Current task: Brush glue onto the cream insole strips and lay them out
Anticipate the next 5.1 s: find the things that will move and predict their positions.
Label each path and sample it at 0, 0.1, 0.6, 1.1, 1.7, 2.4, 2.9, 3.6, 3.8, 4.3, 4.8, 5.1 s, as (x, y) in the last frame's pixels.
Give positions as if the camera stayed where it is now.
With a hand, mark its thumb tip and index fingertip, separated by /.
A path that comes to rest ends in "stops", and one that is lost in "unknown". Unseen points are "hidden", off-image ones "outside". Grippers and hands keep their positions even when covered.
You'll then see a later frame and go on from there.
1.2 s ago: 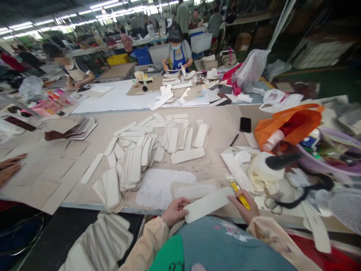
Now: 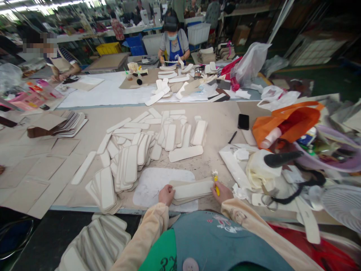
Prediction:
yellow glue brush: (217, 187) (216, 186) (216, 185) (224, 183) (219, 173) (232, 181) (232, 181) (232, 178) (230, 180) (227, 181) stops
cream insole strip: (193, 190) (193, 189) (193, 190) (195, 188) (203, 177) (209, 175) (210, 175) (202, 168) (198, 167) (196, 169) (196, 171) (197, 173)
beige backing strip: (192, 190) (192, 190) (192, 190) (195, 188) (204, 178) (211, 177) (212, 177) (203, 170) (199, 168) (197, 171) (197, 173) (198, 174)
left hand: (173, 191)/(172, 188) (173, 190)/(172, 188) (173, 189)/(173, 187) (177, 187)/(175, 186) (198, 160)/(192, 156) (202, 155)/(195, 146) (204, 155)/(196, 145) (187, 150)/(182, 144) (181, 150)/(176, 144) (180, 153)/(175, 144) (181, 154)/(175, 146) (184, 155)/(177, 148)
right hand: (214, 188)/(214, 189) (213, 188)/(214, 189) (214, 187)/(213, 188) (221, 186)/(220, 184) (211, 183)/(218, 176) (222, 186)/(229, 184) (221, 186)/(229, 184) (224, 182)/(229, 183) (220, 186)/(226, 182) (218, 191)/(225, 183) stops

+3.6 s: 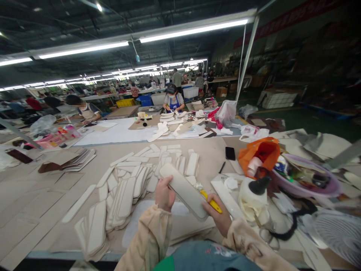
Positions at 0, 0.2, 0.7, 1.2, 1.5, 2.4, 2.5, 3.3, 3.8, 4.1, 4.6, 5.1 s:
yellow glue brush: (211, 201) (210, 203) (207, 204) (208, 205) (207, 205) (209, 205) (209, 205) (215, 205) (209, 213) (195, 220) (196, 223) (222, 228)
cream insole strip: (185, 191) (183, 191) (181, 193) (182, 195) (183, 196) (183, 196) (183, 197) (190, 214) (190, 228) (185, 229) (184, 230) (190, 228)
beige backing strip: (185, 192) (183, 192) (181, 194) (182, 195) (182, 196) (182, 197) (183, 197) (189, 214) (190, 228) (185, 229) (184, 230) (190, 228)
left hand: (173, 176)/(170, 171) (169, 177)/(166, 172) (169, 179)/(165, 172) (169, 180)/(165, 173) (170, 180)/(166, 175) (170, 180)/(167, 175) (173, 180)/(171, 178) (173, 208)/(171, 207) (171, 227)/(170, 228) (170, 226)/(169, 228) (171, 226)/(169, 229) (174, 226)/(168, 228)
right hand: (204, 204)/(209, 207) (201, 208)/(208, 206) (199, 214)/(206, 207) (200, 212)/(207, 207) (200, 215)/(207, 208) (199, 209)/(207, 208) (199, 210)/(207, 208) (208, 208)/(213, 207) (208, 217)/(207, 217) (196, 230)/(193, 228) (198, 241)/(194, 232) (219, 234)/(217, 230)

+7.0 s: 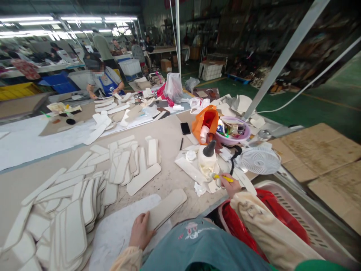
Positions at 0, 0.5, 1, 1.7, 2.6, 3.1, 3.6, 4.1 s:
yellow glue brush: (225, 178) (213, 174) (220, 176) (167, 208) (175, 199) (175, 200) (173, 200) (167, 206)
left hand: (152, 230)/(149, 213) (150, 234)/(147, 215) (149, 239)/(145, 222) (153, 235)/(145, 219) stops
right hand: (221, 176)/(219, 177) (211, 174)/(209, 173) (218, 175)/(217, 174) (166, 210)/(164, 211) (174, 200)/(173, 200) (173, 201)/(172, 201) (172, 202)/(171, 201) (166, 207)/(165, 207)

